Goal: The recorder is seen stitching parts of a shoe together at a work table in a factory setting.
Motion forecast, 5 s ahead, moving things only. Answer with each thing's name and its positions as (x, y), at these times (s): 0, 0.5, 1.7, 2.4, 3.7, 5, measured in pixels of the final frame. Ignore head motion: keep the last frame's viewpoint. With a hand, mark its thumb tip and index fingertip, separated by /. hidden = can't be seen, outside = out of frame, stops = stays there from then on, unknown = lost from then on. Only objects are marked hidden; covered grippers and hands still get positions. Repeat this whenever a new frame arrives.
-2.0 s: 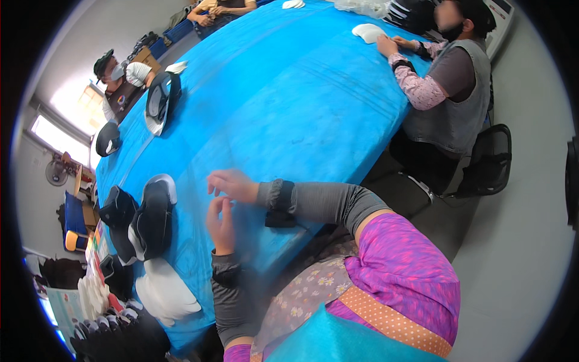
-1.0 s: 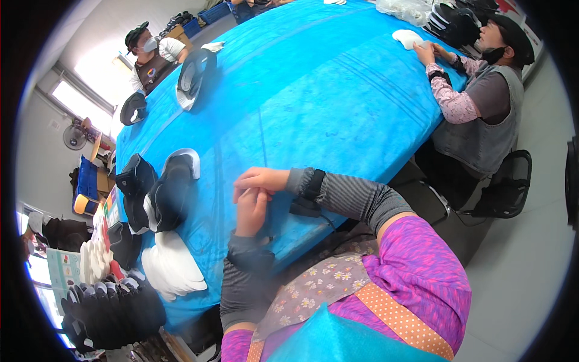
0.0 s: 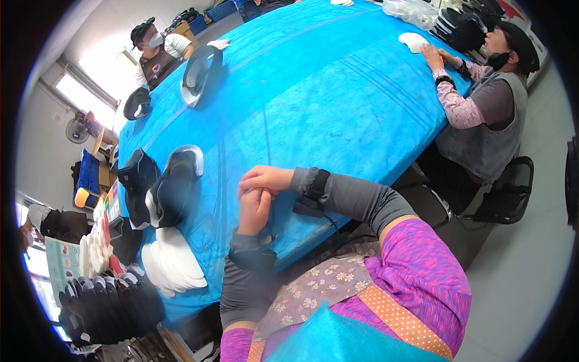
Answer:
black shoe upper with white lining: (177, 186) (177, 186) (180, 177) (188, 183) (226, 183) (228, 186)
left hand: (266, 188)/(272, 190) (267, 184)/(269, 185) (173, 204)/(170, 210) (168, 208)/(167, 211) (158, 216)/(168, 204) (165, 212)/(172, 205)
right hand: (241, 185)/(244, 198) (246, 170)/(251, 181) (247, 177)/(252, 184) (247, 166)/(247, 167) (251, 146)/(244, 143) (250, 154)/(245, 153)

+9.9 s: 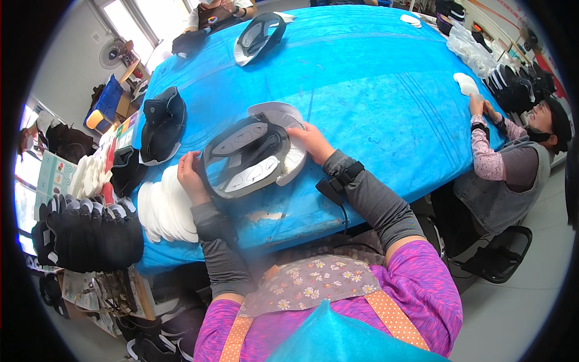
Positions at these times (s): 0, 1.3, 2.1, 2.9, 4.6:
left hand: (188, 152)/(194, 152) (188, 153)/(193, 153) (207, 281)/(298, 241) (218, 295)/(256, 287) (260, 323)/(205, 348)

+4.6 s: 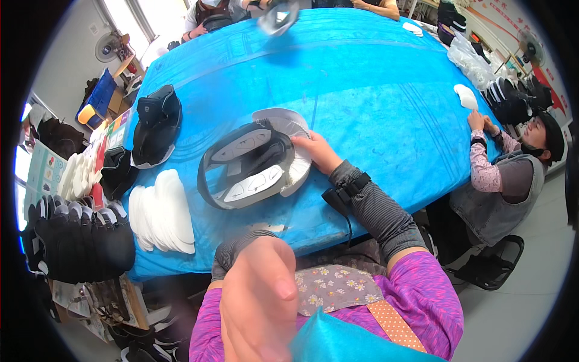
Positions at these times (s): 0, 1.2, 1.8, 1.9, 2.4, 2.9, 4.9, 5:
black shoe upper with white trim: (157, 127) (157, 127) (157, 127) (157, 127) (167, 115) (278, 43) (415, 105) (415, 105)
black shoe upper with white trim: (119, 172) (119, 172) (119, 172) (119, 172) (119, 172) (119, 172) (265, 39) (280, 31)
left hand: (292, 357)/outside (280, 354)/outside (165, 257)/(110, 237) (146, 113)/(130, 92) (164, 116)/(136, 102) (257, 23)/(235, 4) (243, 29)/(250, 32) (269, 48)/(261, 33)
right hand: (293, 139)/(287, 135) (294, 138)/(288, 136) (292, 138)/(286, 135) (297, 136)/(291, 133) (288, 139)/(283, 135) (279, 137)/(274, 132) (297, 137)/(291, 133) (280, 138)/(275, 135)

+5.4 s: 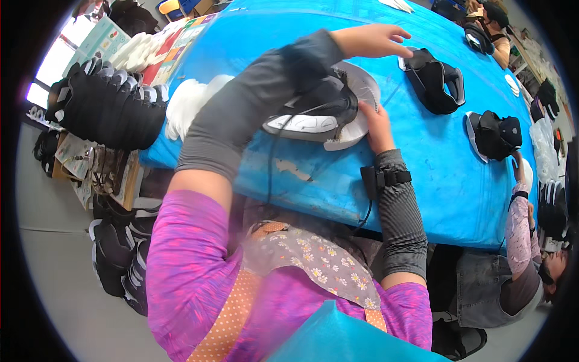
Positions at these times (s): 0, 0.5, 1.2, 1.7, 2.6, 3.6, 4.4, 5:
black shoe upper with white lining: (321, 107) (308, 105) (300, 149) (298, 149) (298, 149) (303, 140) (309, 138) (309, 141)
white heel stiffener piece: hidden hidden (215, 110) (215, 117) (252, 179) (271, 142) (247, 141) (244, 139)
left hand: (410, 55)/(409, 36) (226, 148)/(226, 137) (228, 129)/(205, 114) (190, 132)/(188, 129) (239, 184)/(232, 151) (246, 139)/(245, 116) (232, 141)/(245, 120) (232, 139)/(245, 117)
right hand: (361, 103)/(357, 98) (367, 102)/(365, 94) (376, 144)/(371, 132) (384, 152)/(392, 140) (298, 190)/(299, 174) (286, 179)/(308, 141) (271, 165)/(278, 133) (269, 163)/(276, 132)

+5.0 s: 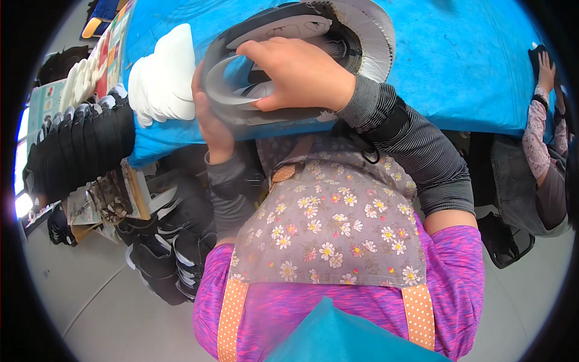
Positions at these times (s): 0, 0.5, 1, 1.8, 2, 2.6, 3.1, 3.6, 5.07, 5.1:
black shoe upper with white lining: (297, 50) (296, 46) (293, 46) (287, 54) (288, 54) (291, 62) (290, 56) (292, 57) (292, 97) (292, 96)
white heel stiffener piece: (213, 83) (208, 83) (205, 89) (218, 109) (219, 108) (208, 87) (205, 80) (207, 76) (219, 55) (220, 55)
left hand: (199, 92)/(205, 59) (190, 93)/(202, 62) (186, 100)/(204, 73) (207, 89)/(199, 70) (204, 87)/(201, 70) (191, 72)/(204, 61) (173, 80)/(199, 46) (182, 77)/(201, 46) (220, 60)/(213, 59) (220, 61)/(213, 60)
right hand: (257, 96)/(248, 56) (246, 96)/(234, 51) (242, 103)/(229, 57) (240, 113)/(226, 76) (241, 113)/(226, 75) (243, 115)/(241, 110) (248, 103)/(228, 97) (244, 106)/(235, 96) (248, 36)/(252, 32) (248, 37)/(252, 33)

